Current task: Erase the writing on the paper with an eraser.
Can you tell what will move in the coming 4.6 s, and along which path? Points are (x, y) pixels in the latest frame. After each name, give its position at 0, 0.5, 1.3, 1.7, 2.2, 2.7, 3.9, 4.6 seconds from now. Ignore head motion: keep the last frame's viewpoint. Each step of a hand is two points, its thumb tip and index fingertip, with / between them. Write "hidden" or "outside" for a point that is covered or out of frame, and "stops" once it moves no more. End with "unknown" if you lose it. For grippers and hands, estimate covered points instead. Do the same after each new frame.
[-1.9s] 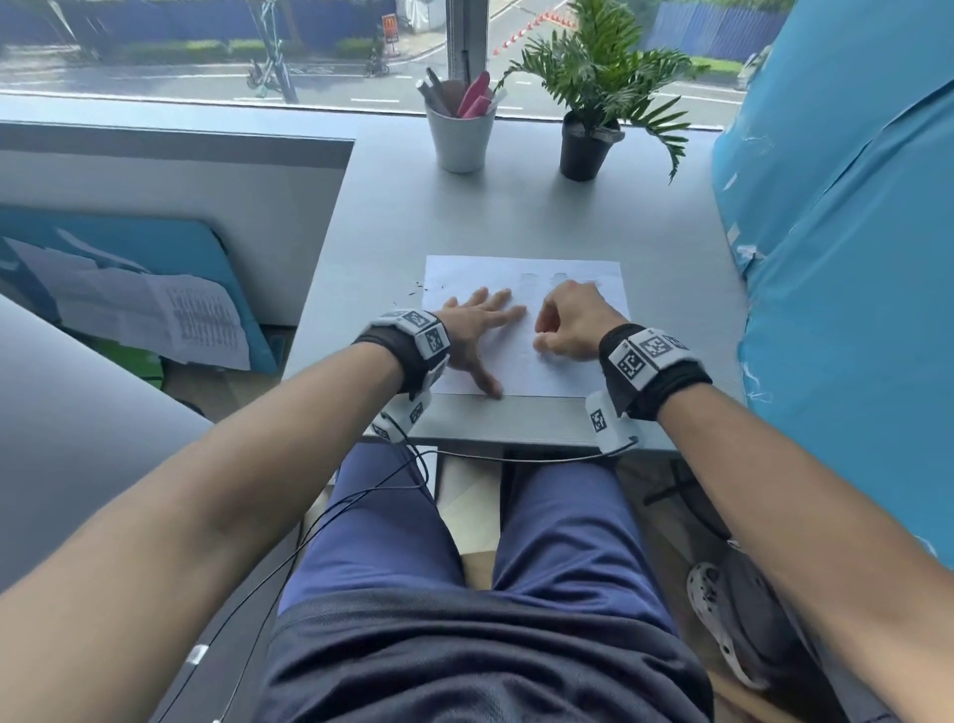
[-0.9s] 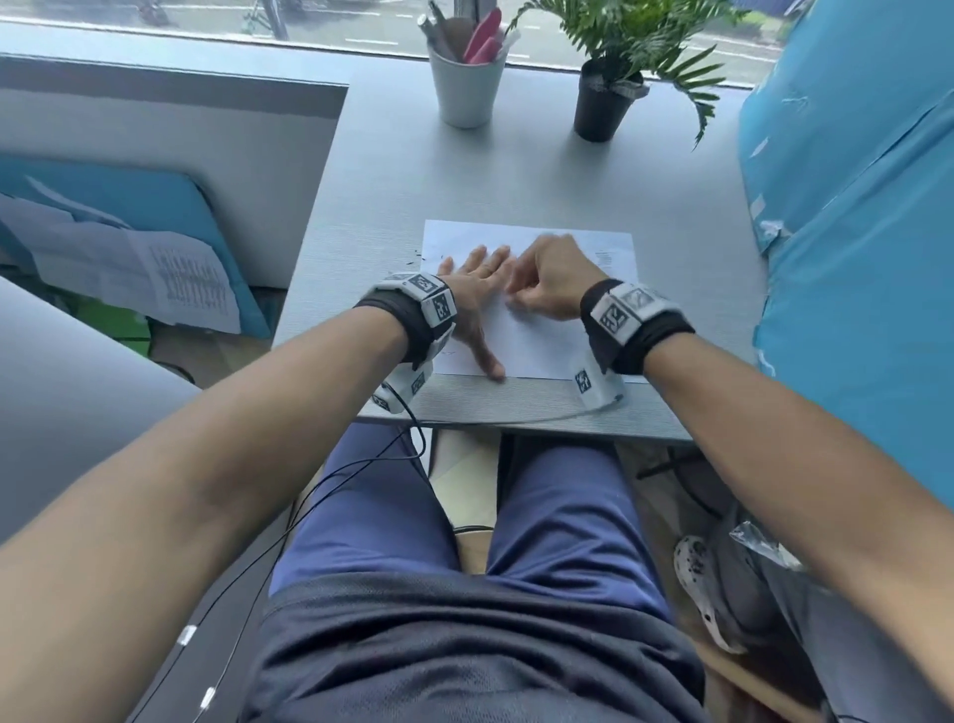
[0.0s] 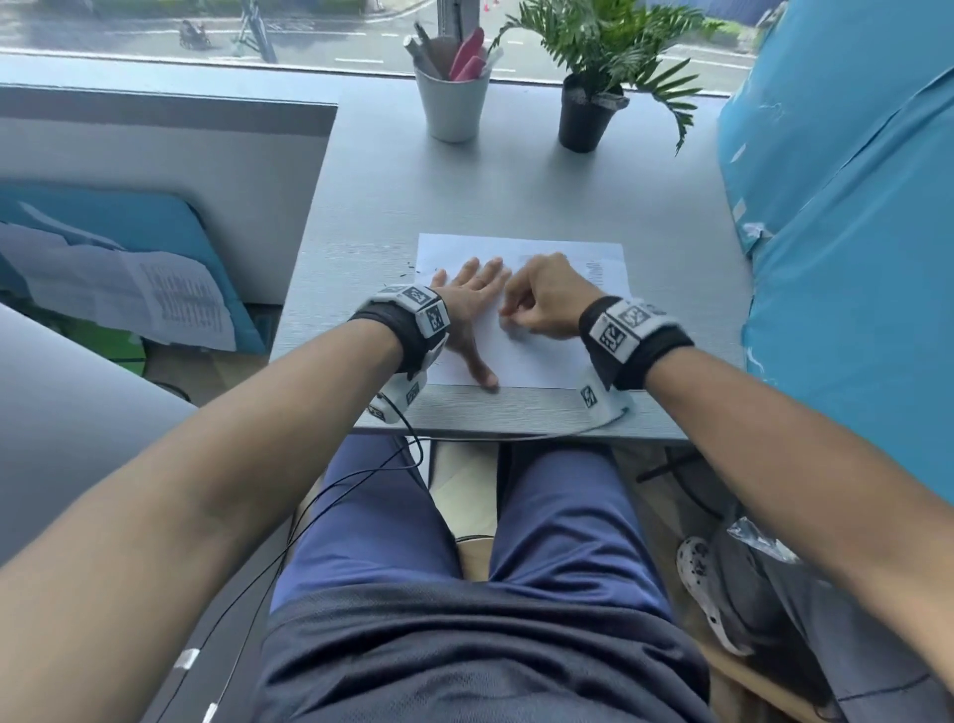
left hand: (495, 391)/(506, 267) (491, 393)/(515, 275) (496, 392)/(524, 278) (495, 394)/(524, 279) (496, 395)/(523, 278) (496, 396)/(524, 278) (492, 397)/(518, 279) (492, 396)/(505, 271)
right hand: (512, 323)/(508, 320) (514, 368)/(510, 369) (535, 330)/(534, 326) (527, 362)/(524, 362) (532, 362)/(527, 362) (525, 371)/(521, 371) (516, 354)/(516, 352) (523, 281)/(526, 279)

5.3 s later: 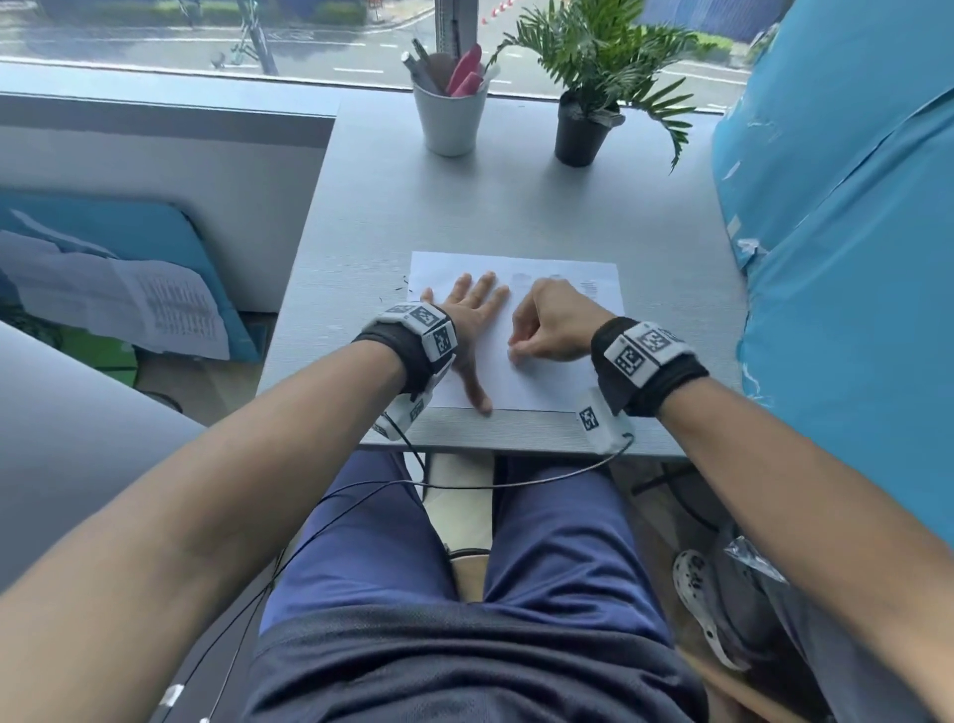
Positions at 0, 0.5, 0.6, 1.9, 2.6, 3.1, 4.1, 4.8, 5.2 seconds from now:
white paper sheet: (514, 328) (514, 329) (513, 330) (511, 335) (510, 336) (509, 334) (506, 326) (498, 297) (512, 291)
left hand: (487, 414)/(500, 286) (483, 413)/(498, 284) (482, 414)/(499, 287) (503, 404)/(510, 281) (505, 410)/(511, 280) (507, 410)/(506, 279) (516, 398)/(498, 269) (484, 352)/(467, 326) (457, 312)/(484, 288)
right hand: (516, 354)/(518, 352) (520, 349)/(522, 350) (527, 356)/(528, 354) (520, 335)/(517, 333) (508, 385)/(508, 385) (508, 360)/(506, 359) (517, 324)/(521, 312) (526, 296)/(521, 284) (516, 298)/(484, 268)

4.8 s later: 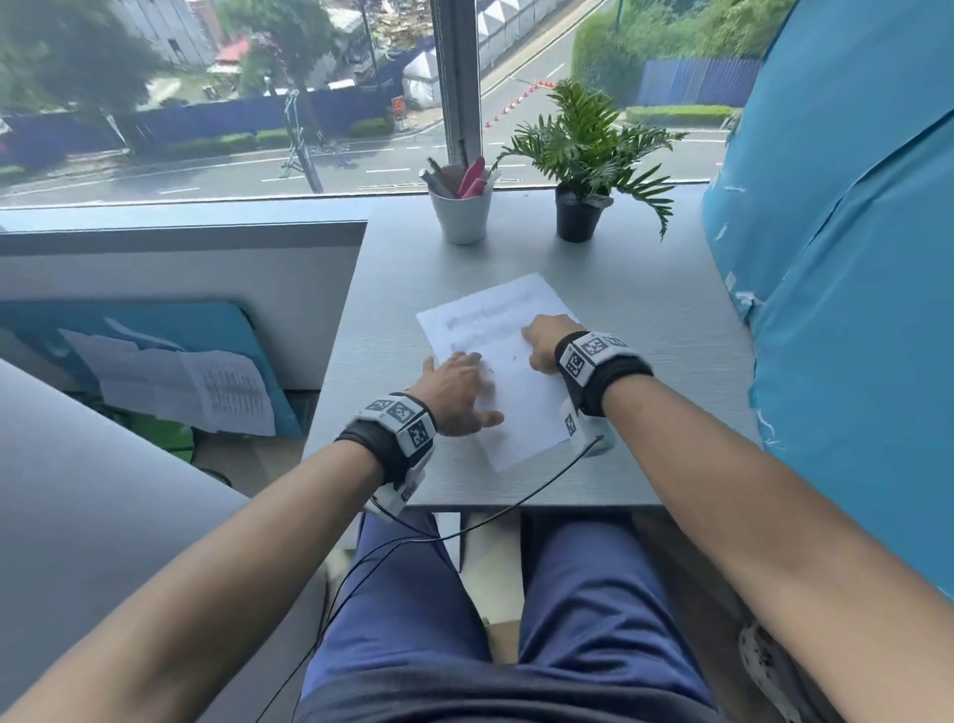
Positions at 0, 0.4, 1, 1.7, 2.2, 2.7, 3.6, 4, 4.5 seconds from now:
small eraser: hidden hidden hidden hidden hidden hidden (518, 364) (516, 377) (511, 389)
left hand: (501, 413)/(486, 390) (475, 378)/(498, 355) (497, 421)/(506, 345) (499, 418)/(503, 342) (497, 420)/(502, 340) (497, 421)/(504, 340) (492, 421)/(510, 335) stops
right hand: (537, 359)/(532, 349) (528, 362)/(498, 337) (505, 391)/(505, 392) (506, 366)/(503, 364) (499, 402)/(496, 401) (508, 359)/(509, 357) (522, 364)/(521, 362) (522, 376)/(520, 375) (517, 389)/(516, 385)

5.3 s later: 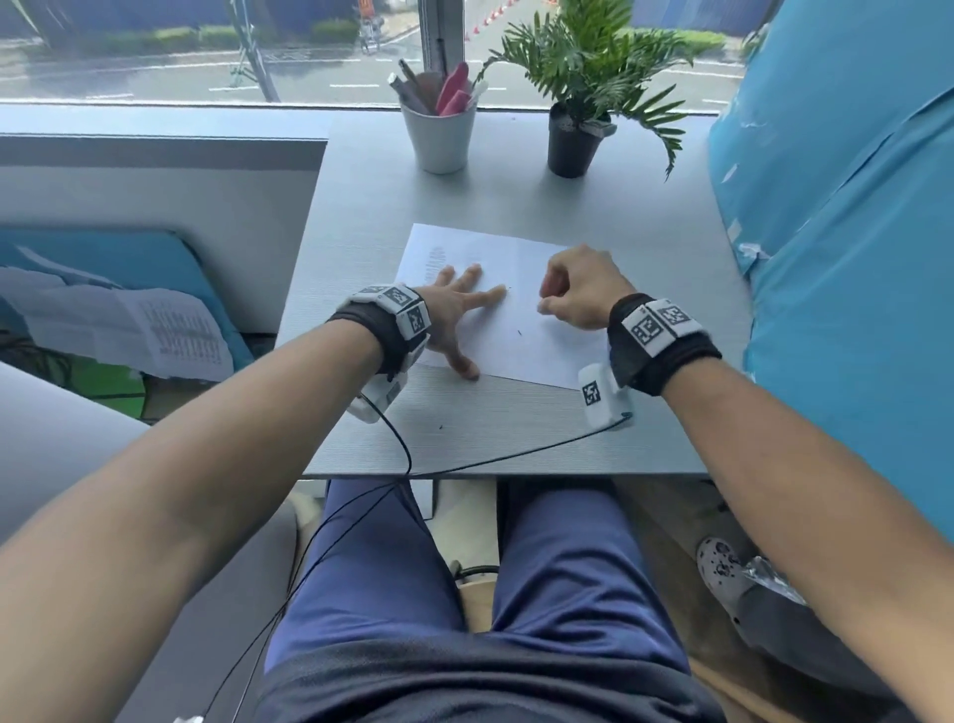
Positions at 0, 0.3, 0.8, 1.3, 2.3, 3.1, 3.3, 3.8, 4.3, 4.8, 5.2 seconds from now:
left hand: (476, 382)/(503, 288) (443, 343)/(466, 292) (496, 357)/(486, 299) (502, 351)/(488, 280) (456, 392)/(463, 300) stops
right hand: (543, 310)/(545, 304) (555, 319)/(558, 313) (558, 320)/(557, 314) (558, 319)/(558, 313) (475, 373)/(468, 373) (479, 374)/(471, 374) (479, 335)/(471, 338) (479, 328)/(473, 333) (478, 347)/(470, 353) (473, 375)/(468, 383) (477, 355)/(469, 360)

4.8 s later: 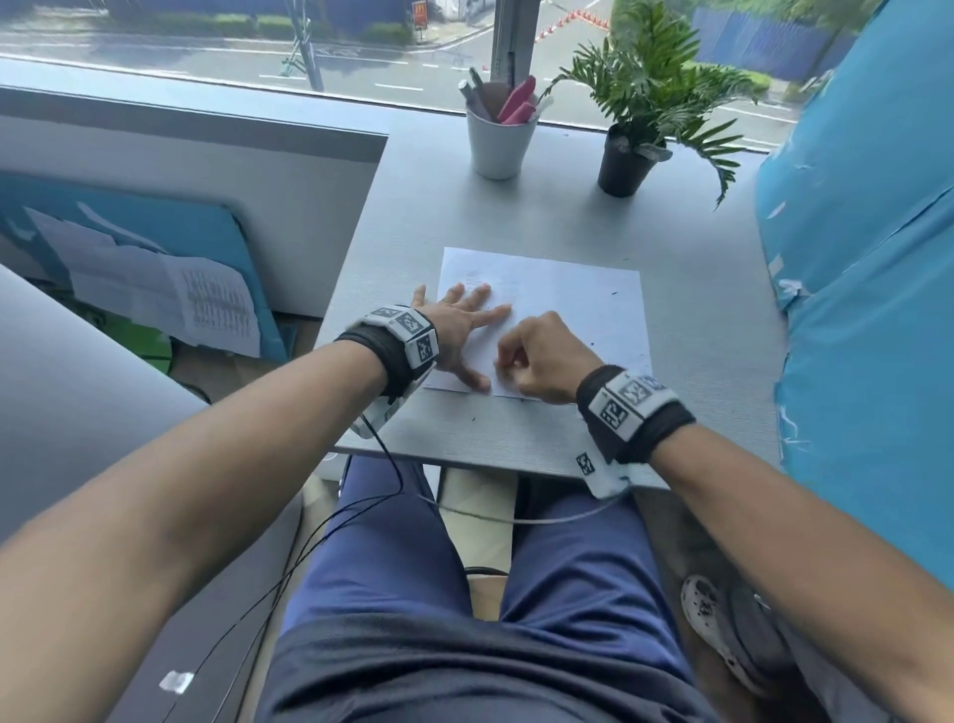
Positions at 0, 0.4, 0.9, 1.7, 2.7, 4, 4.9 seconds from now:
right hand: (511, 374)/(505, 381) (516, 355)/(508, 360) (511, 374)/(504, 378) (510, 332)/(503, 336) (512, 359)/(504, 366) (499, 338)/(493, 343) (497, 363)/(492, 369)

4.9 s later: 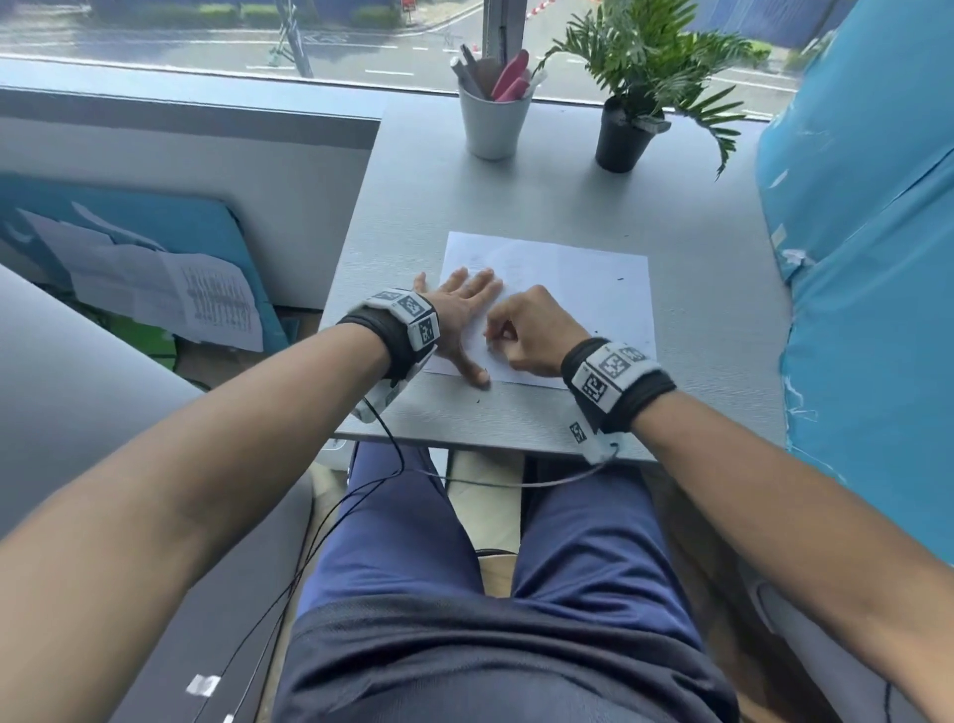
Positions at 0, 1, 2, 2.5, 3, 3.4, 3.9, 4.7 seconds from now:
white paper sheet: (546, 309) (546, 313) (546, 313) (544, 312) (544, 310) (544, 312) (541, 300) (513, 297)
small eraser: (490, 344) (569, 307) (568, 309) hidden hidden hidden hidden hidden
left hand: (489, 390)/(497, 279) (506, 408)/(526, 356) (529, 394)/(529, 324) (491, 365)/(486, 265) (493, 367)/(485, 267) (493, 366)/(485, 266) (511, 341)/(477, 289) (490, 345)/(512, 280)
right hand: (500, 344)/(496, 350) (561, 320)/(555, 321) (562, 322)/(556, 324) (552, 315)/(543, 317) (496, 325)/(488, 328) (504, 335)/(498, 335) (573, 312)/(573, 297) (541, 292)/(535, 292)

